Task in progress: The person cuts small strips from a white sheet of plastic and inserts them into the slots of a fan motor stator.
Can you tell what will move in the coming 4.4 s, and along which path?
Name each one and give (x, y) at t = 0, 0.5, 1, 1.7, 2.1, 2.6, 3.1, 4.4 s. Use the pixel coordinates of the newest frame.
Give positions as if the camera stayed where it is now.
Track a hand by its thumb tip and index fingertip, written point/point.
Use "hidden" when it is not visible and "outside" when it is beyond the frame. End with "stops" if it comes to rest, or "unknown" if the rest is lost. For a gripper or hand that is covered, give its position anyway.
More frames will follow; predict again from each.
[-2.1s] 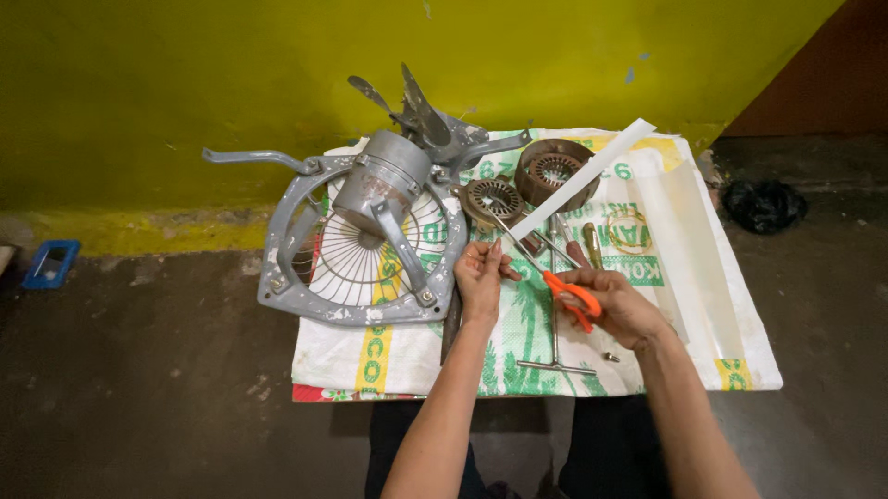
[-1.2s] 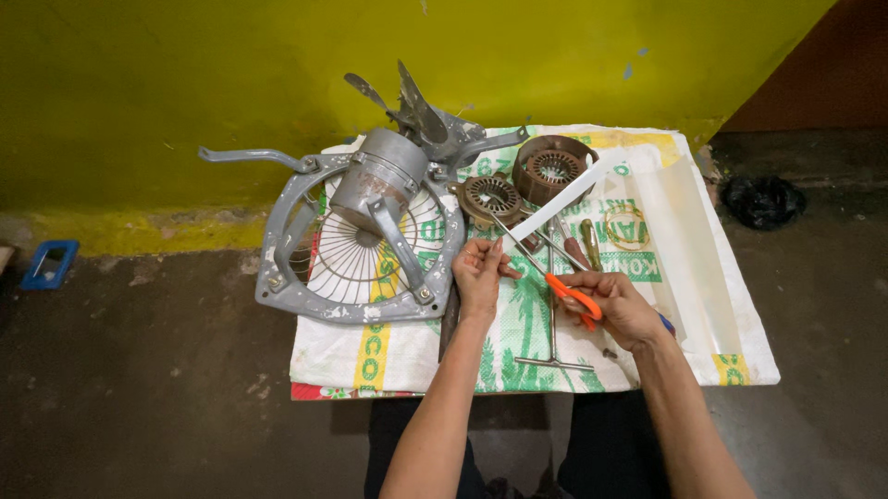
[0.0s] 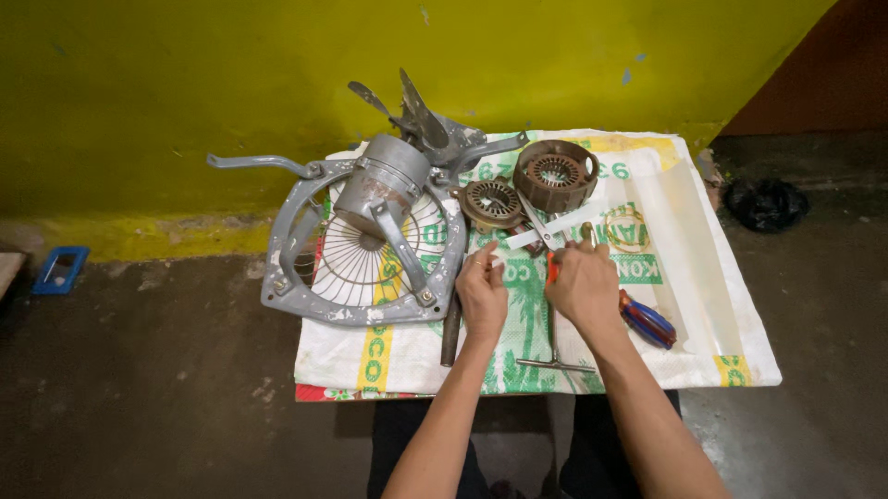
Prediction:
orange-handled scissors: (551, 249) (572, 260) stops
long white plastic strip: (556, 226) (558, 224) (564, 218) (554, 225) (543, 194) (556, 201) (563, 191) (573, 205)
left hand: (496, 266)/(496, 247) (501, 261)/(502, 256) (507, 256)/(507, 253) (497, 253)/(497, 252) (483, 207)/(484, 210) (481, 236)/(478, 240) (495, 244)/(489, 239) (503, 247)/(505, 248)
right hand: (555, 270)/(557, 259) (530, 250)/(522, 230) (532, 241)/(530, 235) (526, 237)/(529, 234) (552, 207)/(556, 202) (528, 239)/(527, 230) (525, 249)/(531, 238) (512, 246)/(513, 251)

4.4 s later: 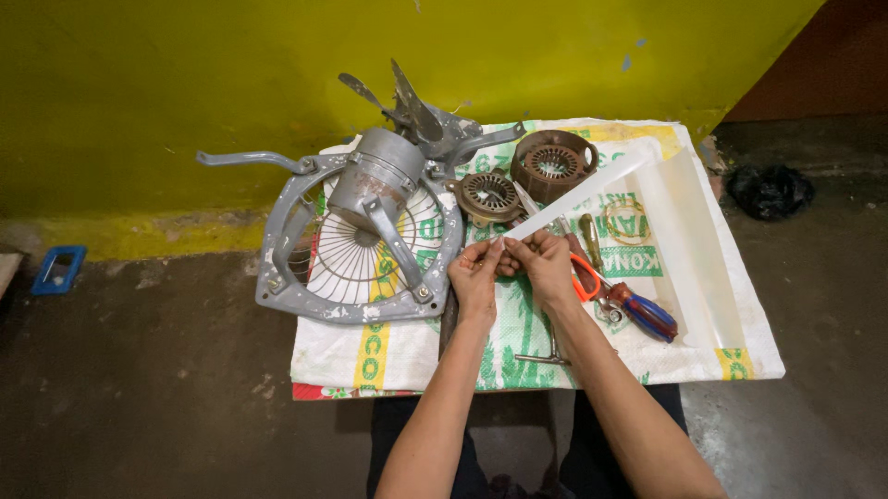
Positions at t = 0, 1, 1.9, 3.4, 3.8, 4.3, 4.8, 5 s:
orange-handled scissors: (566, 258) (566, 258) (546, 251) (525, 281) stops
long white plastic strip: (570, 198) (561, 199) (550, 194) (559, 209) stops
right hand: (509, 240)/(510, 246) (510, 238)/(508, 245) (553, 291)/(564, 247) (542, 302)/(531, 284) (540, 299)/(531, 286) (541, 300)/(530, 289) stops

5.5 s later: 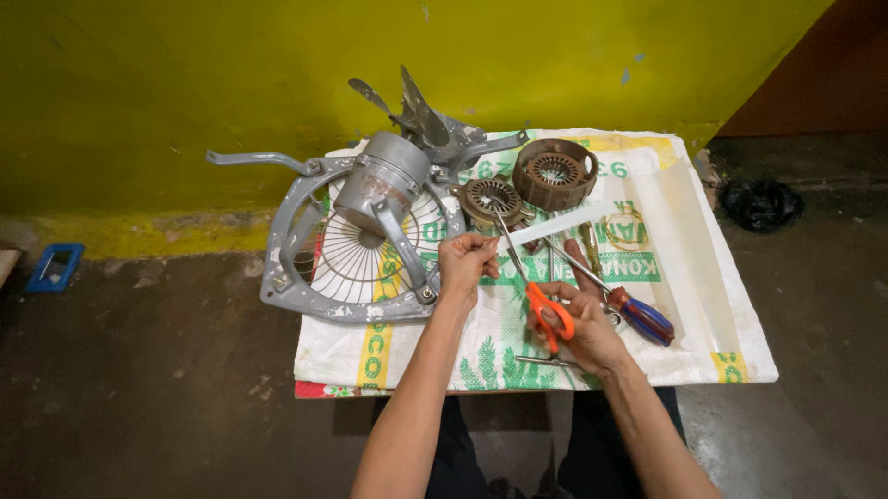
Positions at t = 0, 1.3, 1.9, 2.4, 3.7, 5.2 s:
orange-handled scissors: (531, 286) (562, 244) (535, 268) stops
long white plastic strip: (559, 223) (553, 224) (551, 227) (544, 227) (574, 222) (568, 208)
left hand: (495, 242)/(496, 241) (498, 264)/(492, 248) (506, 255)/(494, 252) (505, 252)/(494, 257) (504, 245)/(501, 244) (489, 223)/(499, 223)
right hand: (543, 311)/(535, 292) (551, 288)/(571, 251) (548, 227)/(566, 226) (535, 225)/(572, 212) (556, 226)/(556, 224) (524, 225)/(534, 220)

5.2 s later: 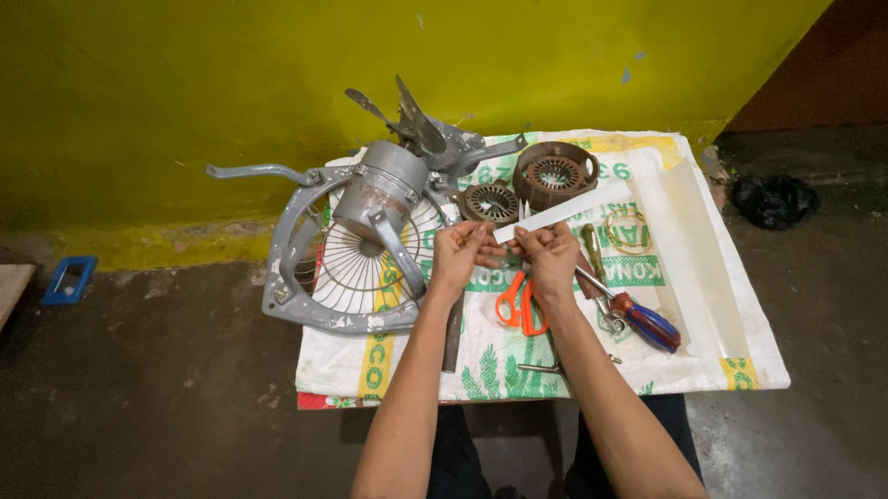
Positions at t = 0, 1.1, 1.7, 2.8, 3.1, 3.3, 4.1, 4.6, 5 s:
orange-handled scissors: (523, 280) (523, 280) (523, 280) (523, 280) (523, 280) (523, 280) (520, 274) (544, 307) (534, 309)
long white plastic strip: (562, 211) (556, 211) (556, 210) (555, 211) (555, 211) (555, 210) (545, 208) stops
right hand: (519, 229)/(529, 223) (516, 232)/(523, 223) (512, 234)/(519, 227) (510, 237)/(519, 227) (508, 239)/(518, 226) (506, 238)/(518, 226) (504, 307)/(533, 288) (553, 337)/(561, 298) (544, 336)/(539, 311)

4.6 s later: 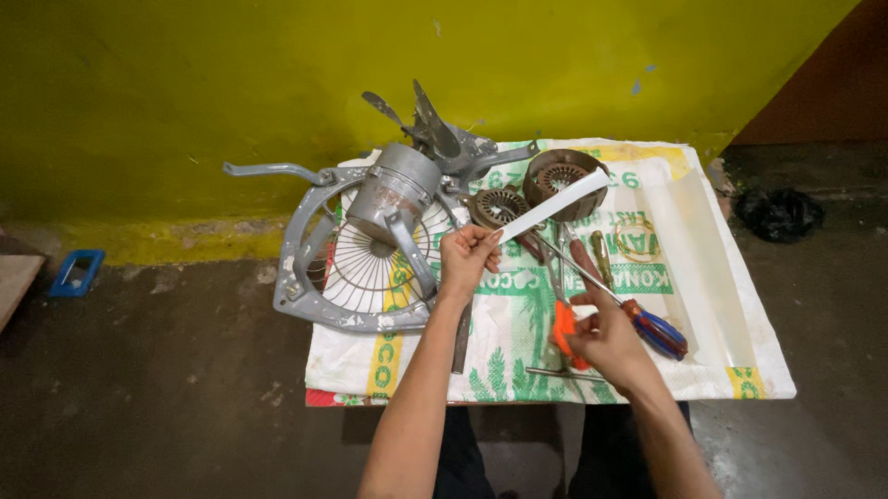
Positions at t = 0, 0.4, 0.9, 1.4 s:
orange-handled scissors: (562, 308) (551, 308) (540, 281) (544, 280)
right hand: (564, 340)/(572, 301) (555, 338)/(550, 314) (559, 300)/(546, 290) (561, 298)/(547, 289)

